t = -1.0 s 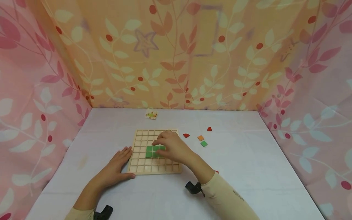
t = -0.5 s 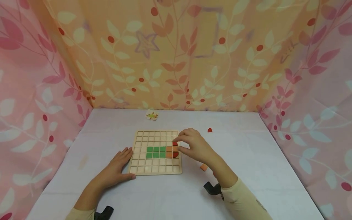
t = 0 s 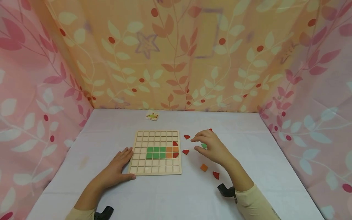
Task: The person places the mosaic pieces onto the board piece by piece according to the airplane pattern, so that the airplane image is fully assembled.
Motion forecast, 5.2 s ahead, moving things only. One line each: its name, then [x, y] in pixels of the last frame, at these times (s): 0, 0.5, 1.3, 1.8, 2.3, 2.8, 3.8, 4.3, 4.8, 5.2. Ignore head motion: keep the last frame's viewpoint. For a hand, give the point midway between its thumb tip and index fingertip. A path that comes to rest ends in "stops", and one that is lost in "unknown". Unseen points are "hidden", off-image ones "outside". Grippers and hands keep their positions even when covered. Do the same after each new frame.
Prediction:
green square tile: [204, 145] [204, 145] [204, 145] [205, 145] [205, 147] [205, 147] [187, 141] [169, 143] [154, 147] [145, 152]
right hand: [192, 147] [200, 144] [203, 145] [203, 147] [204, 148] [204, 148] [186, 142] [167, 143] [152, 148] [143, 152]

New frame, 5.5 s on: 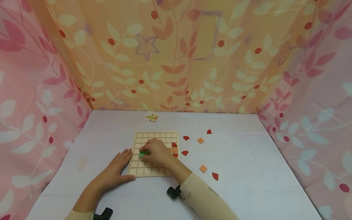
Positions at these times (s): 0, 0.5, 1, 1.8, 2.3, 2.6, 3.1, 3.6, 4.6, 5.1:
right hand: [139, 155] [139, 158] [138, 158] [138, 159] [145, 147] [157, 140] [175, 134] [183, 133] [184, 138] [184, 138]

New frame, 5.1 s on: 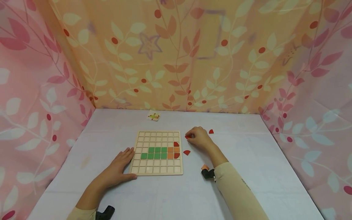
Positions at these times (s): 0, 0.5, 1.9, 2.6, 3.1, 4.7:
red quarter-circle tile: [188, 136] [188, 136] [164, 138] [152, 142] [147, 146] [144, 150]
right hand: [186, 138] [186, 137] [161, 139] [149, 144] [145, 148] [142, 151]

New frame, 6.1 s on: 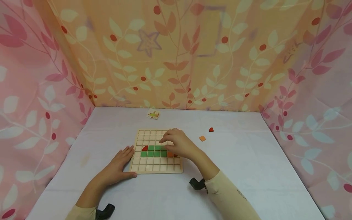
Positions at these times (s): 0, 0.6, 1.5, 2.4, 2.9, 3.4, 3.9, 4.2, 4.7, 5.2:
red quarter-circle tile: hidden hidden [186, 149] [187, 150] [186, 151] [186, 149] [178, 145] [171, 143] [157, 144] [146, 147]
right hand: [161, 146] [177, 147] [184, 151] [186, 153] [186, 153] [185, 151] [177, 146] [168, 145] [155, 145] [143, 148]

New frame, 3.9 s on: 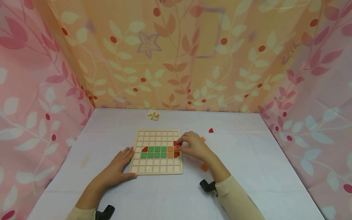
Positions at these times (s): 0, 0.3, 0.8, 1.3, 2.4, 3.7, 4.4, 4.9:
red quarter-circle tile: [178, 145] [171, 144] [157, 145] [146, 148] [138, 155] stops
right hand: [177, 147] [168, 145] [155, 146] [143, 149] [136, 156] [135, 157] [135, 157] [137, 155]

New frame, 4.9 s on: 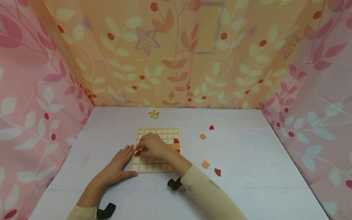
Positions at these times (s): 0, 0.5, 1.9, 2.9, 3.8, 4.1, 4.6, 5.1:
orange square tile: [203, 136] [203, 136] hidden [202, 136] [192, 131] [185, 132] [174, 134] [164, 136]
right hand: [137, 153] [156, 146] [199, 136] [200, 138] [190, 132] [183, 132] [171, 134] [161, 137]

